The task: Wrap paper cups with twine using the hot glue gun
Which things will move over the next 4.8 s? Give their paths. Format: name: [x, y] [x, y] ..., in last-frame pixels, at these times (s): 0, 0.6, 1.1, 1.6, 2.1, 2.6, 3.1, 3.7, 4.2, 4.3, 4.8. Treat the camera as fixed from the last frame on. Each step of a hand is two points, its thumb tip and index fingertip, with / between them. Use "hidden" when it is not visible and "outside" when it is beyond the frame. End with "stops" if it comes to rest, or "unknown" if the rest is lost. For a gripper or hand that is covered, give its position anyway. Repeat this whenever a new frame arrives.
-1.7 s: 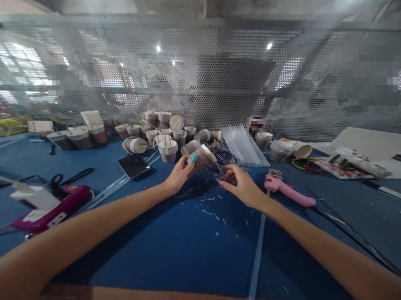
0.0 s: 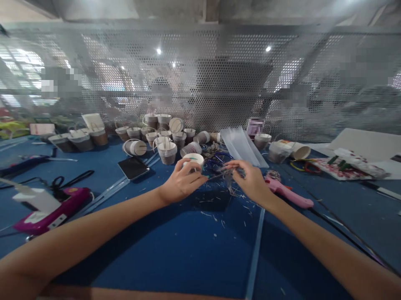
length of twine: [228, 177] [251, 145] [228, 130] [220, 161] [217, 170] [234, 164] [240, 157] [229, 153] [235, 149] [236, 149] [239, 157]
left hand: [199, 178]/[209, 180] [200, 192]/[204, 197] [200, 192]/[203, 197] [184, 167]/[188, 166] [180, 162]/[181, 161] [213, 157]/[211, 147] [182, 150]/[183, 153] [217, 141]/[215, 139] [201, 145]/[199, 151] [191, 137]/[187, 144] [175, 155]/[183, 149]
right hand: [234, 172]/[226, 166] [263, 128]/[263, 129] [237, 109]/[232, 113] [225, 124]/[224, 133] [214, 170]/[221, 176] [212, 158]/[225, 161] [240, 151]/[246, 154] [222, 143]/[224, 145] [227, 142]/[236, 147] [232, 142]/[242, 146] [229, 144]/[236, 149]

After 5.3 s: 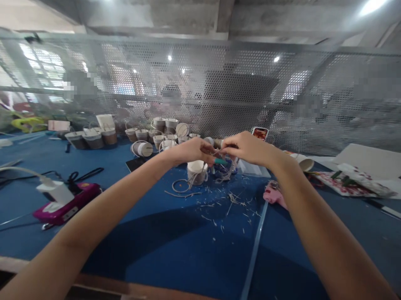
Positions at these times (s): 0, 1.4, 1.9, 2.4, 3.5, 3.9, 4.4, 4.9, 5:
length of twine: [227, 166] [232, 165] [228, 162] [229, 159] [201, 191] [199, 191] [181, 195] [177, 200] [177, 201]
left hand: [216, 161]/[219, 161] [216, 162]/[214, 163] [213, 163]/[216, 163] [204, 157]/[206, 157] [204, 165]/[211, 156] [226, 159]/[226, 155] [161, 173]/[163, 163] [160, 178]/[169, 177] [177, 171]/[186, 167]
right hand: [219, 151]/[226, 159] [233, 150]/[225, 152] [228, 162]/[222, 160] [239, 155]/[240, 155] [238, 136]/[240, 137] [239, 128]/[239, 129] [249, 139]/[253, 141] [253, 143]/[253, 145] [247, 141]/[247, 142]

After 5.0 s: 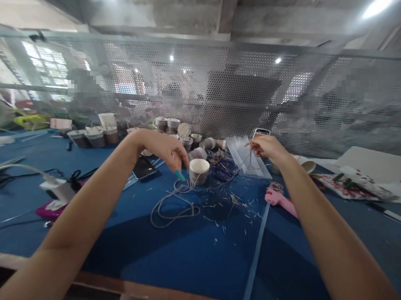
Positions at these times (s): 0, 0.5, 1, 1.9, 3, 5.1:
length of twine: [179, 201] [182, 201] [182, 200] [183, 198] [185, 201] [190, 204]
left hand: [180, 171]/[189, 167] [231, 173]/[230, 172] [217, 143]/[215, 151] [211, 136]/[211, 146] [221, 168]/[218, 163] [183, 176]/[199, 151]
right hand: [250, 142]/[249, 143] [240, 131]/[238, 135] [253, 140]/[253, 142] [222, 152]/[211, 145] [251, 134]/[242, 135] [286, 202]/[285, 186]

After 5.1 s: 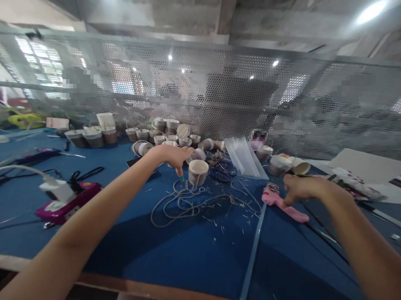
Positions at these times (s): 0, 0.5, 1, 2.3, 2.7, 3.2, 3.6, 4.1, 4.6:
twine-wrapped paper cup: [198, 172] [204, 173] [211, 178] [208, 177] stops
pink hot glue gun: [281, 203] [273, 183] [245, 183] [239, 187] [241, 187] [242, 186] [242, 185] [258, 176] [260, 183]
left hand: [182, 177]/[198, 152] [197, 184]/[205, 166] [210, 187]/[209, 172] [210, 184]/[207, 171] [209, 183]/[207, 171] [209, 182]/[206, 170] [209, 182]/[206, 170] [208, 181]/[205, 166] [208, 182]/[207, 166]
right hand: [282, 202]/[280, 186] [273, 189]/[276, 184] [237, 189]/[239, 194] [231, 195]/[234, 200] [233, 193]/[230, 190] [236, 192]/[240, 204] [237, 192]/[238, 200] [250, 181]/[251, 185] [253, 188]/[256, 174]

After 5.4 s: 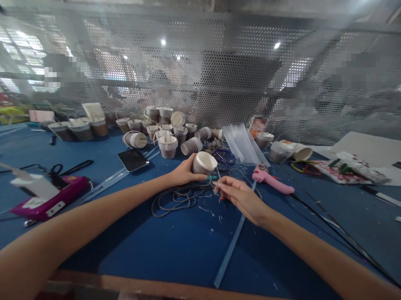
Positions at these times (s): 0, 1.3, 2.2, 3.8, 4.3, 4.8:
twine-wrapped paper cup: [204, 165] [206, 164] [208, 166] [193, 153] [199, 161] [204, 164]
pink hot glue gun: [270, 179] [270, 179] [270, 179] [264, 176] [264, 150] [264, 152]
left hand: [208, 178]/[204, 158] [208, 178]/[206, 158] [212, 181]/[203, 162] [192, 161]/[195, 151] [203, 167]/[203, 159] [207, 172]/[205, 161]
right hand: [217, 184]/[216, 188] [219, 180]/[221, 192] [210, 187]/[213, 197] [262, 179]/[276, 177] [264, 160]/[265, 156] [255, 159]/[258, 163]

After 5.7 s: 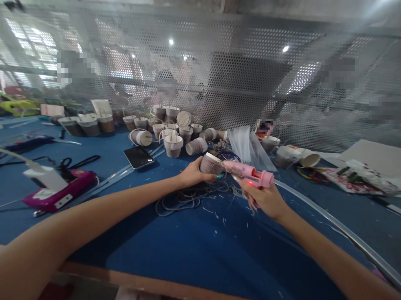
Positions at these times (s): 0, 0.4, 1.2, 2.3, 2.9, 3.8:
twine-wrapped paper cup: [211, 166] [211, 165] [209, 163] [206, 159] [211, 165] [211, 165]
pink hot glue gun: [250, 174] [251, 174] [252, 173] hidden [281, 190] [281, 190]
left hand: [216, 177]/[212, 162] [216, 175]/[211, 161] [214, 171]/[211, 159] [210, 169]/[207, 156] [211, 173]/[213, 158] [216, 179]/[213, 158]
right hand: [236, 180]/[243, 193] [237, 180]/[251, 197] [240, 179]/[239, 183] unknown

